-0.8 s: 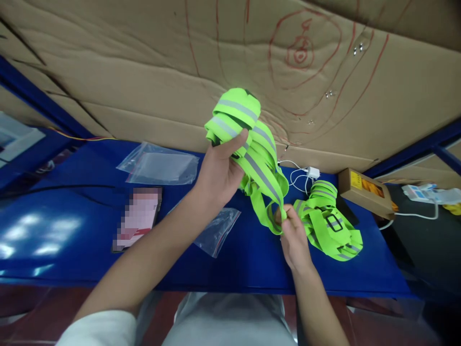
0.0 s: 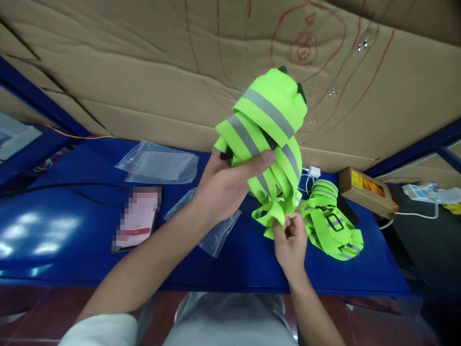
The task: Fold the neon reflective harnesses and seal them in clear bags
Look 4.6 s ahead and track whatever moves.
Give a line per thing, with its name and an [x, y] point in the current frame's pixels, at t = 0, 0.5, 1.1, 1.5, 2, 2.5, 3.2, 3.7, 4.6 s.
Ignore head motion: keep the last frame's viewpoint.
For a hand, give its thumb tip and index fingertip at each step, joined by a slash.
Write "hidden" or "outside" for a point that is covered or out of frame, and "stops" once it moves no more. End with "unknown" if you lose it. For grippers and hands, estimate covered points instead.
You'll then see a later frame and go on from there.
neon reflective harness: [268, 139] [261, 160] [279, 188] [280, 169] [261, 184] [267, 173] [273, 185] [273, 181] [267, 158]
left hand: [278, 150]/[270, 134] [276, 159]/[272, 144] [286, 198]/[287, 159] [286, 181]/[291, 168] [269, 146]/[284, 155] [280, 174]/[279, 168] [286, 182]/[287, 180] [289, 183]/[295, 180] [258, 153]/[263, 142]
right hand: [274, 219]/[280, 225] [270, 225]/[262, 228] [288, 192]/[297, 152] [283, 168]/[301, 147] [287, 164]/[279, 161] [268, 167]/[272, 153] [284, 163]/[273, 154] [298, 193]/[283, 154] [274, 166]/[265, 151]

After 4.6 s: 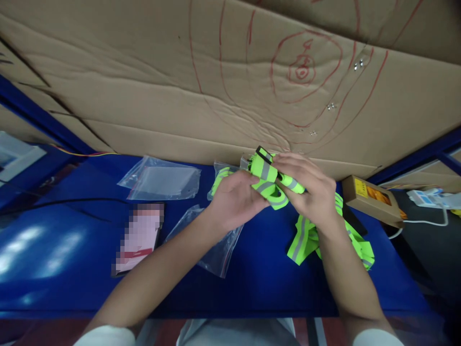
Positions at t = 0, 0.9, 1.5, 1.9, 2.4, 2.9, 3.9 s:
neon reflective harness: [272, 178] [285, 177] [301, 209] [294, 213] [290, 217] [317, 201] [290, 222]
clear zip bag: [164, 181] [164, 181] [173, 180] [180, 178] [182, 174] [257, 231] [258, 224]
right hand: [279, 184]/[270, 171] [290, 191]/[282, 151] [302, 210]/[304, 192] [294, 216]/[294, 197] [291, 217]/[291, 199] [320, 200]/[323, 195] [288, 222]/[288, 207]

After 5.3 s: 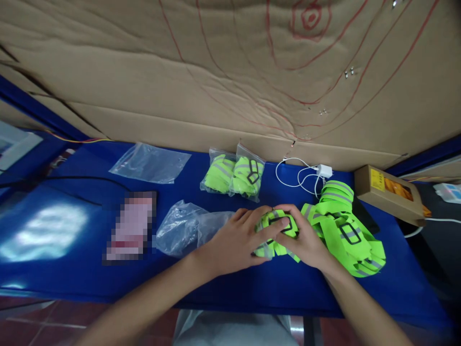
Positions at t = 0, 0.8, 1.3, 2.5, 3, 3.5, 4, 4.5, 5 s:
neon reflective harness: [277, 233] [271, 238] [272, 227] [266, 250] [272, 250] [268, 242] [248, 259] [255, 265] [239, 259]
clear zip bag: [256, 242] [252, 245] hidden [246, 249] [258, 249] [256, 247] [249, 252] [252, 256] [239, 250]
left hand: [268, 256]/[285, 217] [260, 250]/[282, 220] [268, 246]/[299, 237] [259, 258]/[262, 237] [261, 235]/[270, 226] [270, 246]/[272, 223] [280, 262]/[274, 226] [258, 228]/[268, 226] [248, 215]/[258, 219]
right hand: [272, 231]/[276, 210] [264, 245]/[263, 226] [267, 226]/[270, 213] [277, 254]/[260, 263] [276, 252]/[265, 243] [270, 254]/[272, 249] [286, 285]/[264, 247] [275, 233]/[271, 226] [276, 228]/[275, 230]

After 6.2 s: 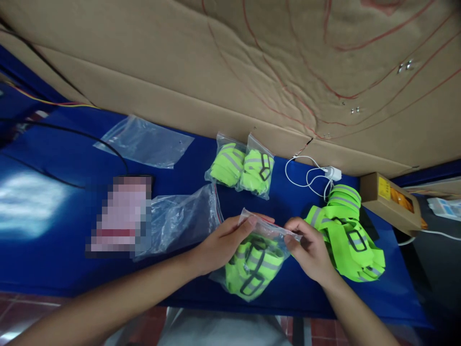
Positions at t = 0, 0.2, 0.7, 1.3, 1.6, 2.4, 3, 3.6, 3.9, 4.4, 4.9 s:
neon reflective harness: [252, 266] [253, 268] [253, 275] [250, 288] [249, 289] [249, 296] [249, 300] [250, 302] [266, 285] [259, 245] [176, 133]
clear zip bag: [252, 257] [253, 258] [253, 264] [250, 275] [249, 276] [249, 282] [250, 288] [251, 290] [269, 278] [264, 241] [178, 130]
left hand: [261, 217]/[272, 224] [264, 219]/[276, 225] [274, 253]/[274, 219] [274, 264]/[271, 218] [275, 264]/[272, 220] [273, 264]/[272, 224] [277, 271]/[275, 225] [280, 271]/[282, 238] [282, 271]/[282, 247] [272, 264]/[269, 230] [187, 148]/[169, 127]
right hand: [285, 233]/[287, 240] [286, 233]/[287, 240] [283, 237]/[284, 241] [276, 245]/[278, 248] [275, 245]/[280, 251] [271, 246]/[273, 248] [267, 244]/[268, 249] [266, 245]/[263, 241] [284, 236]/[278, 239] [302, 229]/[292, 225] [261, 251]/[255, 242]

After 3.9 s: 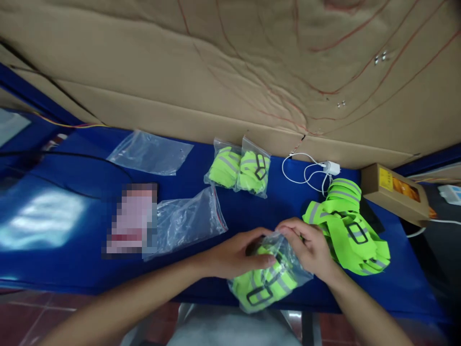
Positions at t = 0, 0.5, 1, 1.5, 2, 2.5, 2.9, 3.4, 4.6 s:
neon reflective harness: [267, 279] [257, 241] [173, 142] [226, 149] [228, 157] stops
clear zip bag: [269, 272] [261, 236] [175, 138] [228, 143] [229, 155] stops
clear zip bag: [187, 221] [187, 221] [187, 221] [187, 221] [187, 221] [251, 226] [251, 228] [251, 236] [213, 273]
neon reflective harness: [352, 238] [352, 238] [352, 238] [352, 238] [352, 238] [334, 234] [341, 238] hidden [266, 244]
left hand: [278, 263]/[280, 242] [265, 255]/[263, 225] [183, 154]/[165, 136] [255, 148]/[247, 130] [232, 215]/[230, 192] [278, 293]/[285, 277] [278, 299]/[286, 278] [268, 297]/[264, 272] [277, 204]/[269, 201]
right hand: [280, 230]/[275, 234] [296, 222]/[287, 219] [260, 246]/[255, 238] [263, 245]/[257, 240] [263, 247]/[262, 243] [341, 219]/[343, 202] [366, 241]/[381, 229] unknown

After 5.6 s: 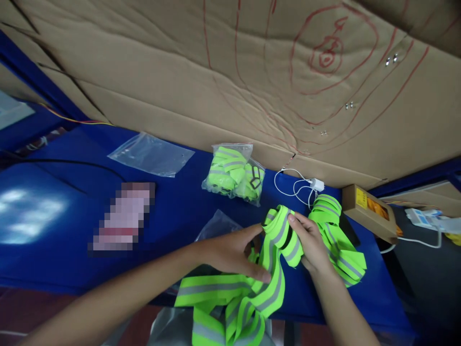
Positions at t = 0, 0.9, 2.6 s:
neon reflective harness: [259, 274] [257, 265] [269, 278]
left hand: [271, 281]/[275, 240] [264, 215]/[257, 205] [278, 273]/[280, 254]
right hand: [286, 216]/[279, 214] [285, 219]/[276, 202] [293, 222]/[296, 218]

